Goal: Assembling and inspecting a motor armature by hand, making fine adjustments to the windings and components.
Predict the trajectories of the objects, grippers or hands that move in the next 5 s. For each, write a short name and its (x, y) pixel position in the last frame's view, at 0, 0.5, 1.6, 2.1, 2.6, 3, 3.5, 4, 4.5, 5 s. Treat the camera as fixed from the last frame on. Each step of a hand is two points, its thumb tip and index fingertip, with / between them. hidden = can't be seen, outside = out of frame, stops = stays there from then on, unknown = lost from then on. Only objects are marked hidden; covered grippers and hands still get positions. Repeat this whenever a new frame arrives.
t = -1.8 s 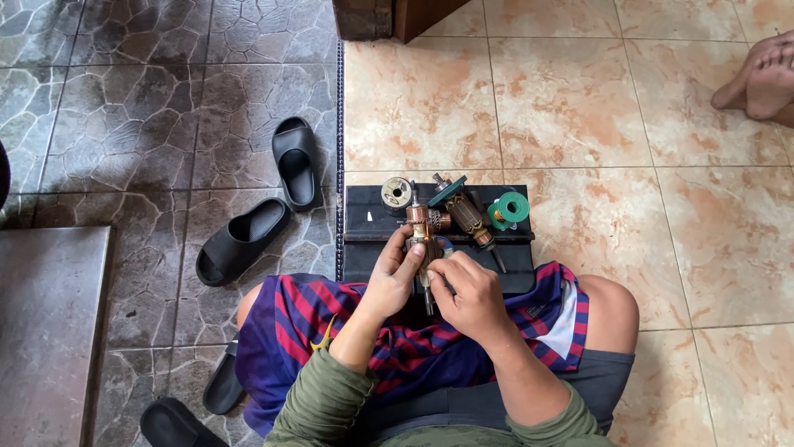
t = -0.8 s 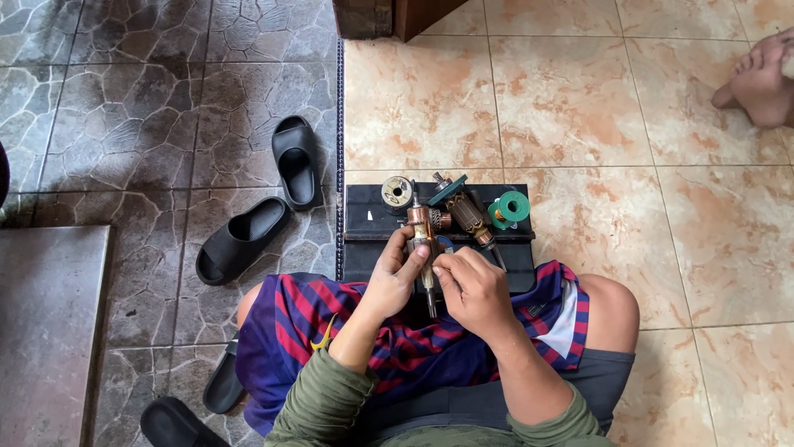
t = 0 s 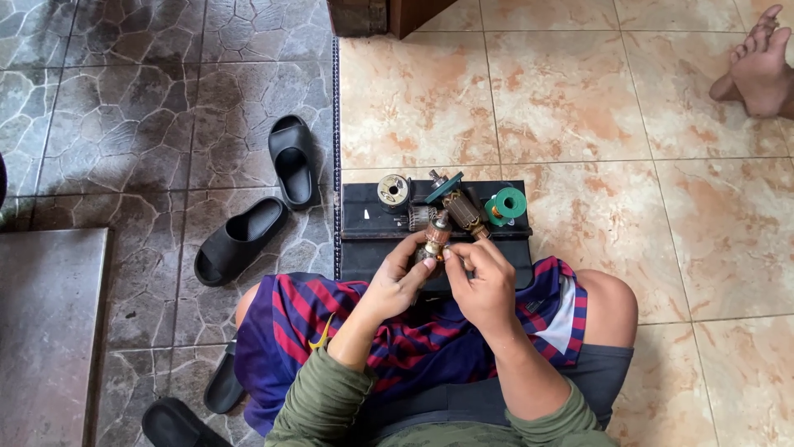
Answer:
motor armature with copper commutator and bare shaft: (431, 251) (421, 251) (395, 247) (400, 248) (405, 246) (414, 250) (422, 255) (428, 254) (404, 252) (403, 247)
left hand: (435, 263)/(440, 239) (421, 257)/(428, 240) (407, 243)/(407, 234) (413, 240)/(415, 231) (398, 234)/(409, 226) (419, 244)/(427, 232) (422, 251)/(434, 242) (428, 262)/(437, 251) (408, 245)/(418, 239) (403, 237)/(414, 232)
right hand: (447, 250)/(445, 252) (437, 258)/(435, 260) (434, 282)/(423, 256) (419, 270)/(415, 263) (418, 271)/(414, 270) (420, 277)/(416, 278) (429, 265)/(425, 267) (439, 255)/(440, 257) (418, 268)/(416, 268) (421, 270)/(416, 274)

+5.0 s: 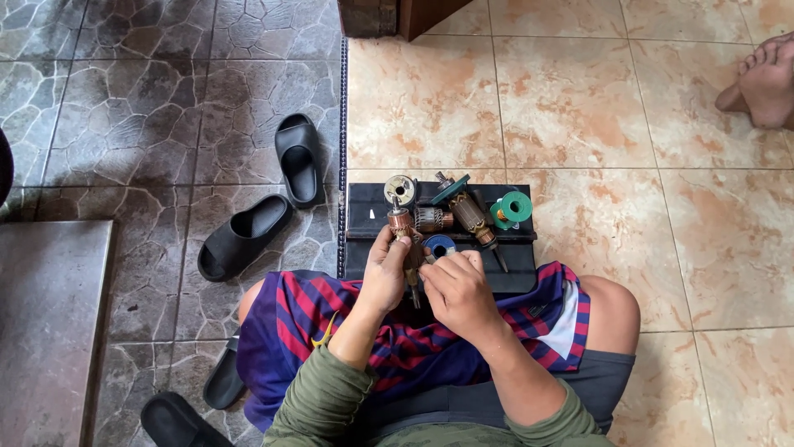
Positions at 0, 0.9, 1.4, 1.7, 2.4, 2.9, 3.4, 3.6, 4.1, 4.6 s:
motor armature with copper commutator and bare shaft: (406, 247) (418, 251) (426, 254) (418, 255) (405, 248) (405, 246) (399, 243) (400, 241) (392, 239) (385, 236)
left hand: (406, 236)/(417, 232) (421, 241)/(430, 236) (433, 260)/(438, 246) (424, 259)/(432, 251) (406, 241)/(417, 229) (399, 234)/(409, 224) (421, 256)/(406, 223) (423, 256)/(410, 222) (419, 257)/(402, 224) (409, 248)/(392, 219)
right hand: (423, 269)/(419, 273) (430, 265)/(429, 267) (437, 257)/(435, 257) (435, 261)/(436, 265) (426, 265)/(427, 266) (423, 264)/(420, 265) (428, 274)/(426, 257) (426, 264)/(427, 255) (421, 251)/(419, 248) (454, 252)/(449, 249)

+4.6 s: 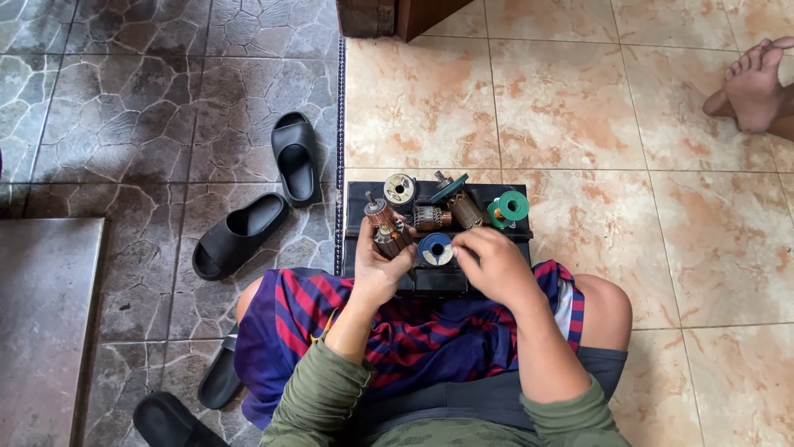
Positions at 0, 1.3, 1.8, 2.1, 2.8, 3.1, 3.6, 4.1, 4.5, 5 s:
motor armature with copper commutator and bare shaft: (390, 233) (371, 228) (367, 224) (367, 225) (369, 223) (369, 224) (376, 226) (377, 227) (397, 238) (400, 238)
left hand: (413, 245)/(397, 216) (394, 240)/(378, 211) (388, 239)/(375, 208) (389, 239)/(375, 207) (387, 240)/(374, 208) (389, 240)/(375, 208) (395, 243)/(383, 212) (396, 244)/(387, 212) (417, 261)/(407, 224) (422, 258)/(412, 227)
right hand: (457, 250)/(451, 248) (434, 209)/(420, 211) (497, 231)/(482, 237) (452, 291)/(446, 281) (504, 222)/(494, 214) (522, 300)/(504, 296) (448, 285)/(441, 283) (465, 329)/(460, 287) (422, 267)/(418, 241) (419, 267)/(428, 249)

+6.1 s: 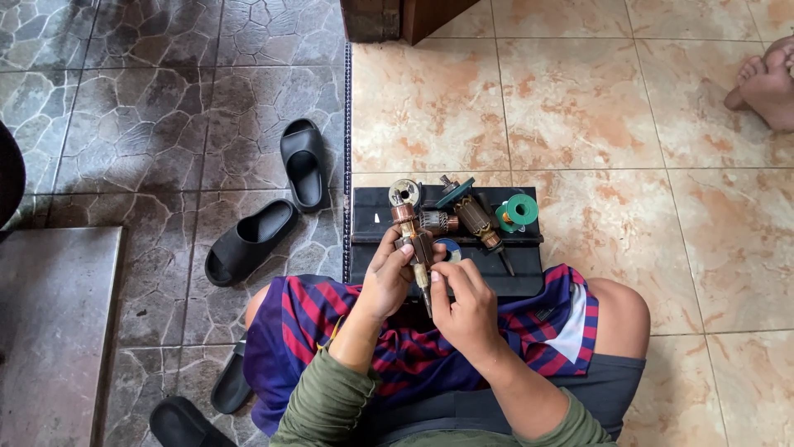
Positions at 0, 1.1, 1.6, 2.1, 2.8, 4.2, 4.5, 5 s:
motor armature with copper commutator and bare shaft: (416, 247) (433, 260) (440, 261) (429, 256) (422, 249) stops
left hand: (408, 246)/(415, 224) (439, 264)/(446, 246) (441, 275)/(449, 250) (423, 253)/(436, 229) (409, 242)/(423, 224) (424, 257)/(432, 237) (418, 247)/(429, 230) (422, 249)/(426, 229)
right hand: (435, 272)/(430, 269) (448, 267)/(442, 265) (452, 258)/(459, 261) (443, 263)/(443, 263) (432, 274)/(430, 272) (441, 262)/(441, 259) (436, 268)/(431, 266) (429, 274)/(427, 274)

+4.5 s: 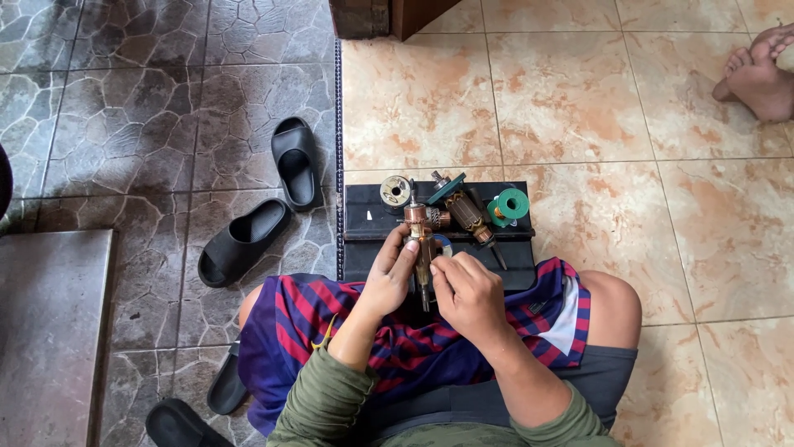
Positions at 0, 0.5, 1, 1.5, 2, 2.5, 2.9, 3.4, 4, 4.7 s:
motor armature with copper commutator and bare shaft: (421, 248) (419, 248) (430, 254) (428, 250) (416, 245) (421, 249) (428, 253) (429, 254) (414, 250) (405, 245)
left hand: (416, 243)/(427, 226) (421, 245)/(424, 225) (436, 262)/(439, 244) (432, 259)/(436, 243) (406, 238)/(417, 225) (422, 246)/(424, 230) (435, 261)/(436, 244) (431, 258)/(437, 243) (420, 253)/(425, 238) (396, 232)/(407, 223)
right hand: (434, 264)/(430, 262) (428, 270)/(425, 270) (441, 256)/(439, 256) (446, 253)/(445, 255) (431, 265)/(427, 268) (432, 267)/(426, 267) (442, 256)/(438, 255) (444, 250)/(444, 254) (432, 261)/(428, 262) (423, 267)/(419, 270)

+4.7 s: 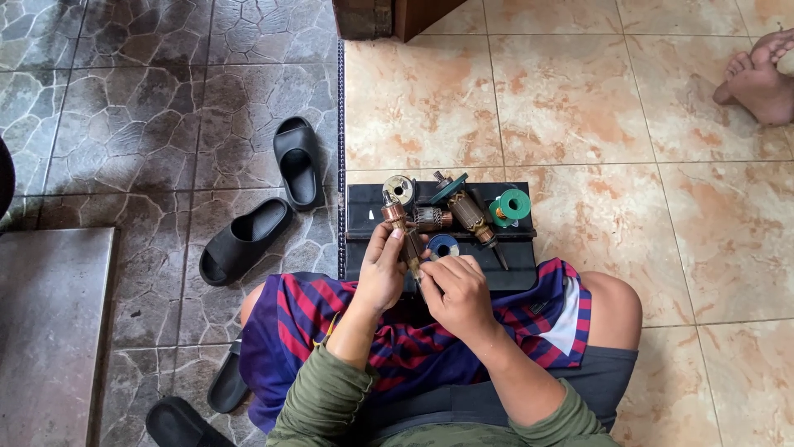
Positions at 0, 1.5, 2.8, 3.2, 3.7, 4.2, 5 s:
motor armature with copper commutator and bare shaft: (406, 243) (422, 250) (401, 242) (395, 241) (386, 236) stops
left hand: (397, 230)/(408, 222) (420, 261)/(426, 238) (406, 246)/(412, 232) (399, 240)/(407, 228) (388, 235)/(398, 227) stops
right hand: (423, 266)/(419, 269) (427, 255)/(428, 255) (460, 237)/(462, 239) (440, 267)/(437, 268) (481, 214)/(483, 213) (444, 267)/(437, 270) (461, 276)/(450, 278)

